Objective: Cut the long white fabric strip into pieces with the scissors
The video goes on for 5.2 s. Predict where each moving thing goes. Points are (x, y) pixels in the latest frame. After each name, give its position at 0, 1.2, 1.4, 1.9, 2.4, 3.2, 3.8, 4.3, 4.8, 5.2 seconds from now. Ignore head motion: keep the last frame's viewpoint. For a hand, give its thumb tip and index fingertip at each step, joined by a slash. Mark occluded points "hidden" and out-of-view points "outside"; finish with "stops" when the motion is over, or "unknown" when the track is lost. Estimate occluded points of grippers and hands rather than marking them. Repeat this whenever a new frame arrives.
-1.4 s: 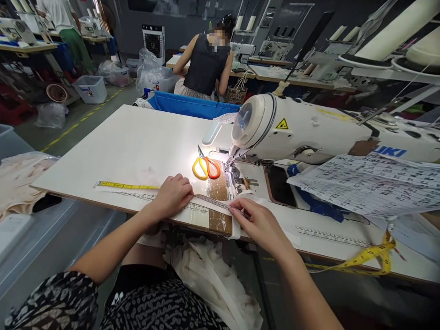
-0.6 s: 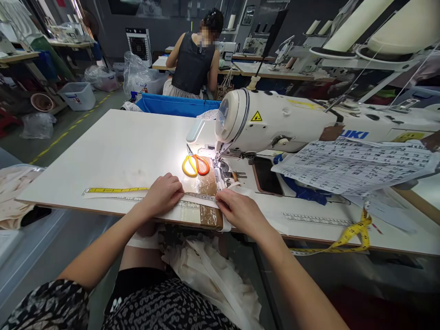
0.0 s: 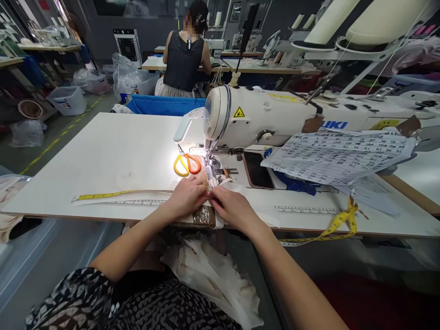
yellow measuring tape: (208, 195) (226, 201) (234, 203) (246, 208) (260, 211) (264, 213) (264, 213) (265, 214) (269, 219) (363, 233)
long white fabric strip: (206, 194) (172, 198) (174, 198) (182, 198) (187, 200) (188, 199) (188, 199) (189, 200) (184, 203) (174, 197)
left hand: (209, 196)/(203, 198) (208, 198)/(205, 196) (226, 202)/(226, 195) (238, 203)/(232, 205) (237, 202)/(231, 206) (238, 202)/(232, 206) (237, 202)/(232, 206) (238, 202)/(232, 206) (244, 212)/(239, 211) (214, 235)/(225, 221)
right hand: (212, 199)/(211, 202) (244, 207)/(242, 210) (244, 206)/(241, 209) (254, 210)/(254, 214) (285, 219)/(283, 221) (292, 221)/(289, 224) (292, 222)/(289, 225) (291, 222)/(290, 225) (299, 226)/(297, 230) (278, 233)/(272, 220)

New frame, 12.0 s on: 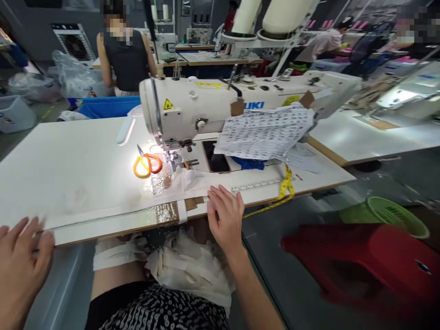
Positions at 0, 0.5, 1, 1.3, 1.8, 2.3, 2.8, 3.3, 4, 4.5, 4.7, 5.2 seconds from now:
long white fabric strip: (134, 204) (130, 203) (114, 211) (118, 209) (108, 268) (117, 278) (109, 293) (121, 294) (125, 297) (124, 303) (130, 294) (128, 283)
right hand: (210, 203)/(205, 193) (184, 195)/(180, 193) (162, 222)/(157, 209) (147, 242)/(133, 240) (110, 272)/(123, 276) (126, 254)/(132, 258) (114, 267)/(123, 272) (121, 268)/(131, 267) (121, 274)/(136, 278) (123, 275)/(140, 279) (127, 272)/(144, 276) (139, 265)/(156, 271)

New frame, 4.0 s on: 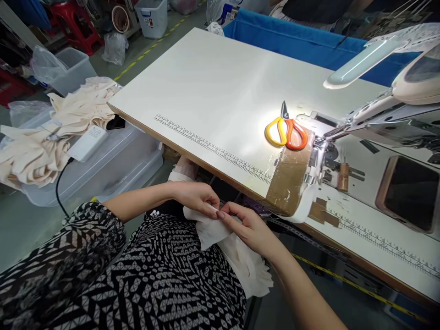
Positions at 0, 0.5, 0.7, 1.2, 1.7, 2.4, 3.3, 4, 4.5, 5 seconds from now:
long white fabric strip: (210, 226) (208, 229) (215, 228) (214, 219) (209, 215) (208, 207) (208, 214) (196, 209) (229, 228) (205, 226)
left hand: (218, 219)/(210, 217) (218, 220)/(208, 219) (216, 218)/(213, 217) (195, 201)/(195, 202) (188, 195)/(189, 198) (190, 186)/(193, 185) (197, 194)/(191, 191) (188, 186)/(199, 189) (221, 234)/(218, 230) (210, 213)/(203, 219)
right hand: (218, 211)/(223, 223) (218, 213)/(223, 225) (221, 214)/(226, 226) (235, 219)/(239, 234) (233, 224)/(235, 235) (233, 220)/(233, 227) (227, 225)/(226, 230) (219, 227)/(217, 225) (187, 238)/(191, 249) (207, 222)/(215, 203)

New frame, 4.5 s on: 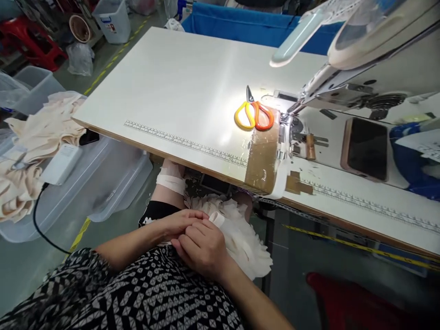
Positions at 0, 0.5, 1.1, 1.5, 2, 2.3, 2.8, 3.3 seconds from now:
long white fabric strip: (214, 220) (190, 222) (193, 192) (175, 180) stops
long white fabric strip: hidden hidden hidden (222, 221) (234, 222) (260, 227) (275, 224) (267, 138)
left hand: (210, 227)/(208, 224) (195, 209)/(191, 216) (156, 177)/(156, 170) (210, 216)/(213, 218) (225, 223)/(222, 229) (268, 224)/(251, 230) (206, 190)/(201, 189) (151, 103)/(160, 106)
right hand: (176, 239)/(183, 249) (195, 219)/(200, 198) (229, 214)/(226, 207) (235, 231)/(236, 234) (248, 224)/(245, 231) (274, 238)/(267, 235) (364, 249)/(340, 253) unknown

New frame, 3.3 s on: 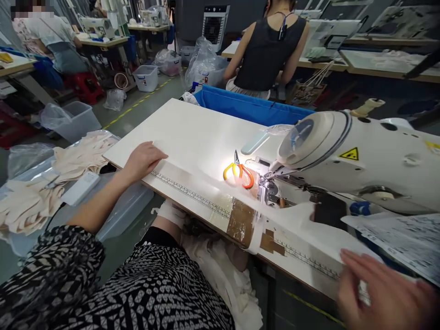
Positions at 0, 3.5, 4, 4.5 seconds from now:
long white fabric strip: (241, 199) (211, 209) (218, 210) (222, 213)

